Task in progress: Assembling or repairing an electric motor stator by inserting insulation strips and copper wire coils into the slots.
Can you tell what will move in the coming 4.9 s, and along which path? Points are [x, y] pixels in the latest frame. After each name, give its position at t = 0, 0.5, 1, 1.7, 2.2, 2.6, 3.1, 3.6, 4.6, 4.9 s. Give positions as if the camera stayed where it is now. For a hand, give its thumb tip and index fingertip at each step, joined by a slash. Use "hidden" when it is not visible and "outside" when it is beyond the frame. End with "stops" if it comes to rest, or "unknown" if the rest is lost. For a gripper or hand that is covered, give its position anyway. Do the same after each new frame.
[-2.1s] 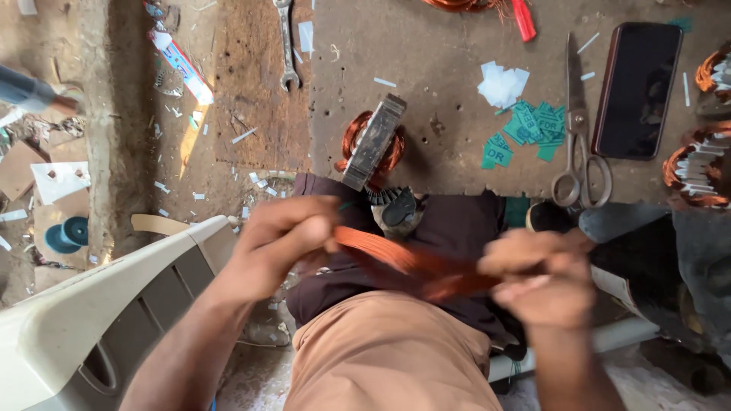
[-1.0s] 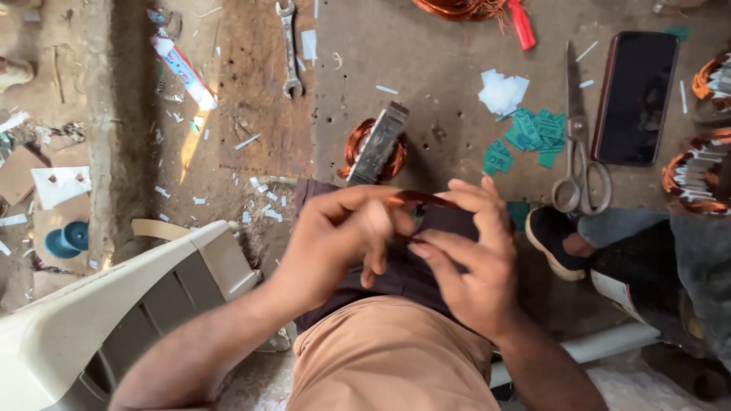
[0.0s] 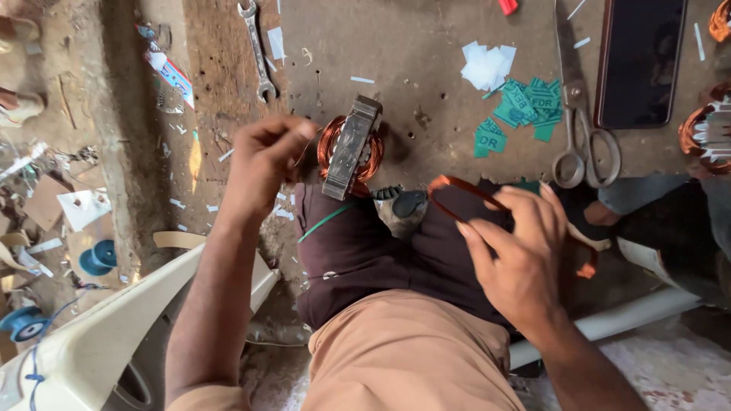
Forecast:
long copper wire coil: [485, 205] [432, 165] [422, 164] [400, 173] [395, 170] [423, 174] [421, 176] [421, 176] [391, 163] [393, 166]
green insulation paper piece: [490, 138] [490, 138] [490, 138] [490, 138] [490, 138] [490, 138] [489, 149] [439, 231] hidden hidden
left hand: [300, 128]/[309, 129] [331, 142]/[340, 142] [333, 148]/[335, 147] [324, 141]/[340, 126] [337, 143]/[345, 125] [340, 139]/[343, 117] [271, 180]/[226, 152] [423, 238]/[427, 219] [329, 141]/[337, 120] [329, 144]/[336, 122]
right hand: [462, 229]/[472, 220] [380, 175]/[384, 162] [378, 179]/[382, 167] [397, 157]/[393, 145] [400, 154]/[393, 148] [487, 147]/[492, 138] [497, 160]/[509, 146] [438, 243]/[450, 217] [390, 161]/[395, 150] [392, 156]/[395, 145]

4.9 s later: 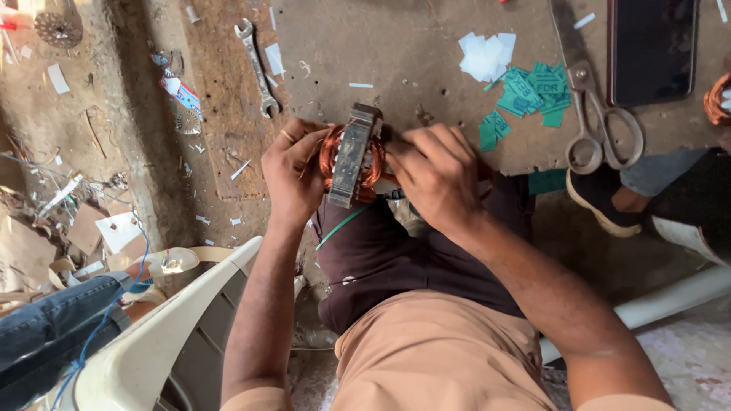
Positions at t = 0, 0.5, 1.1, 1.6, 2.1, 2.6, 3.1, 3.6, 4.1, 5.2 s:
long copper wire coil: [394, 166] [394, 168] [424, 180] [424, 180] [424, 180] [424, 180] [424, 180] [416, 166] [424, 178] [446, 178]
green insulation paper piece: [490, 134] [490, 134] [500, 174] [442, 242] [401, 252] hidden hidden hidden hidden hidden
left hand: [328, 149]/[332, 126] [324, 146]/[328, 124] [307, 140]/[310, 125] [423, 250]/[422, 231] [353, 252]/[352, 248] [327, 175]/[332, 158] [333, 176]/[337, 160] [317, 170]/[323, 153] [320, 148]/[319, 134] [336, 94]/[349, 78]
right hand: [391, 156]/[393, 145] [409, 166]/[390, 141] [501, 193]/[504, 167] [446, 254]/[449, 228] [411, 257]/[414, 239] [384, 183]/[392, 170] [382, 185]/[389, 176] [423, 193]/[421, 184] [498, 191]/[518, 199] [536, 205]/[540, 192]

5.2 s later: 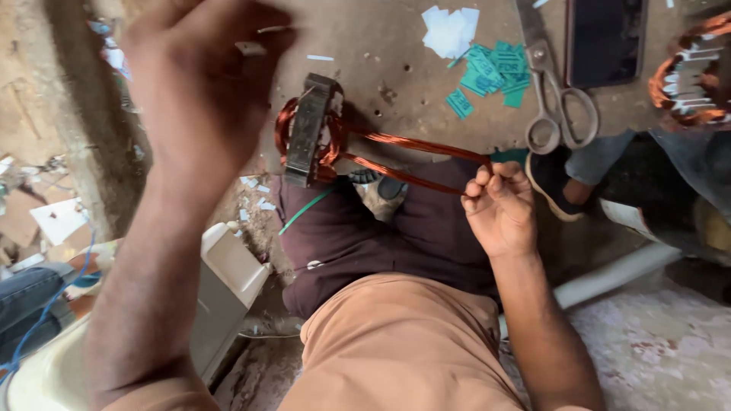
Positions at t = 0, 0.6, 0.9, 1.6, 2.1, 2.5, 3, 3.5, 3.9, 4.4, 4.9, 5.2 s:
long copper wire coil: [411, 160] [437, 155] [401, 160] [398, 136] [388, 115] [386, 126] [368, 123] [363, 116] [363, 117] [364, 115] [354, 116] [343, 113]
left hand: [289, 64]/[302, 46] [515, 109]/[505, 103] [508, 108]/[488, 105] [466, 34]/[469, 28] [460, 35]/[442, 23] [192, 19]/[223, 46] [313, 145]/[318, 143] [304, 146]/[317, 127] [310, 146]/[321, 129] [308, 144]/[307, 138] [308, 140]/[305, 122] [296, 133]/[304, 115]
right hand: [499, 184]/[502, 171] [470, 167]/[466, 163] [424, 177]/[394, 165] [414, 118]/[413, 120] [405, 110]/[395, 75] [358, 166]/[356, 152] [347, 175]/[352, 173] [347, 169]/[348, 157] [348, 166]/[352, 154] [347, 175]/[345, 161] [357, 170]/[344, 162] [359, 165]/[353, 160]

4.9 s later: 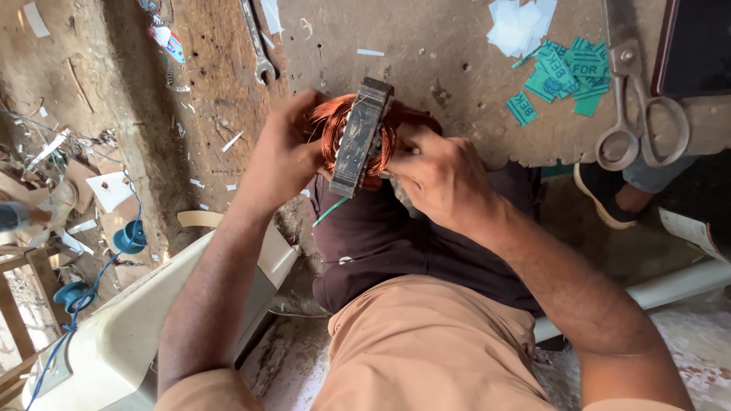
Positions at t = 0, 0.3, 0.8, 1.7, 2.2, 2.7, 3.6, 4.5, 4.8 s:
long copper wire coil: [402, 116] [393, 112] [353, 110] [374, 111] [410, 138] [399, 158] [398, 159] [395, 162] [393, 164]
left hand: [349, 135]/[347, 115] [337, 127]/[346, 107] [345, 127]/[348, 104] [338, 131]/[335, 109] [324, 138]/[329, 131] [336, 135]/[361, 114] [341, 128]/[349, 109] [329, 132]/[338, 105] [330, 124]/[340, 108]
right hand: [396, 169]/[384, 160] [399, 165]/[394, 160] [394, 166]/[391, 167] [420, 175]/[410, 153] [445, 159]/[465, 133] [417, 150]/[410, 130] [407, 145]/[397, 131] [400, 137]/[394, 122] [396, 133]/[398, 125]

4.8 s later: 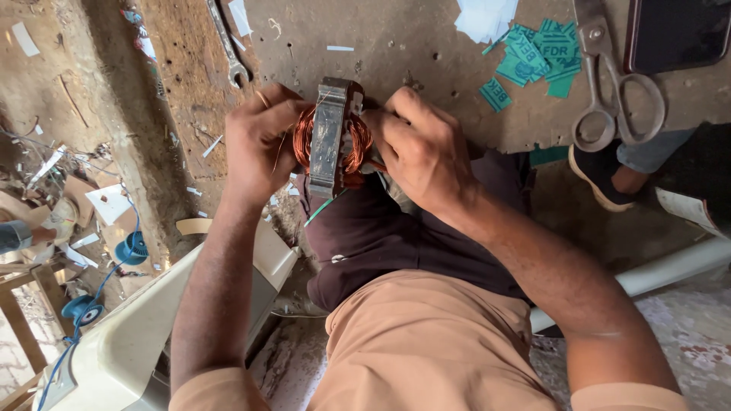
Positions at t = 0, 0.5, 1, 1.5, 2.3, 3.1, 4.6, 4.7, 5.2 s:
long copper wire coil: [375, 160] [380, 164] [396, 156] [374, 143] [406, 171] [402, 156] [378, 127] stops
left hand: [309, 123]/[317, 107] [334, 125]/[348, 73] [312, 133]/[316, 105] [322, 132]/[327, 125] [353, 136]/[374, 89] [351, 133]/[350, 88] [358, 124]/[359, 77] [351, 119]/[344, 72] [328, 137]/[325, 129]
right hand: [375, 129]/[375, 120] [390, 133]/[393, 133] [422, 140]/[422, 131] [374, 183]/[370, 177] [446, 188]/[433, 178] [462, 179]/[438, 167] [370, 167]/[367, 154] [373, 167]/[372, 158] [380, 171]/[376, 165]

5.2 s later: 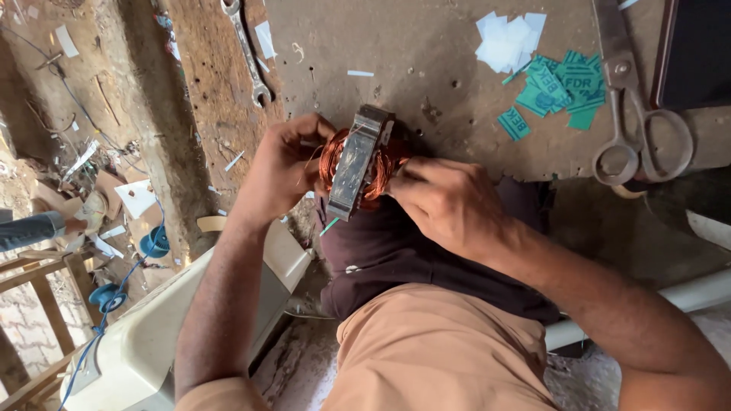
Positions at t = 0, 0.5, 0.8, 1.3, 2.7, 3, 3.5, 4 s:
long copper wire coil: [396, 155] [392, 152] [394, 149] [389, 150] [381, 155] [376, 164] [376, 160] [378, 176]
left hand: [346, 158]/[343, 150] [357, 176]/[361, 169] [345, 165]/[362, 159] [345, 163]/[363, 152] [339, 168]/[351, 155] [330, 168]/[345, 149] [340, 169]/[350, 145] [343, 168]/[366, 125]
right hand: [398, 196]/[394, 190] [395, 192]/[382, 184] [392, 183]/[398, 180] [388, 182]/[394, 174] [383, 188]/[385, 172] [381, 188]/[382, 165] [383, 195]/[383, 161] [387, 201]/[374, 189]

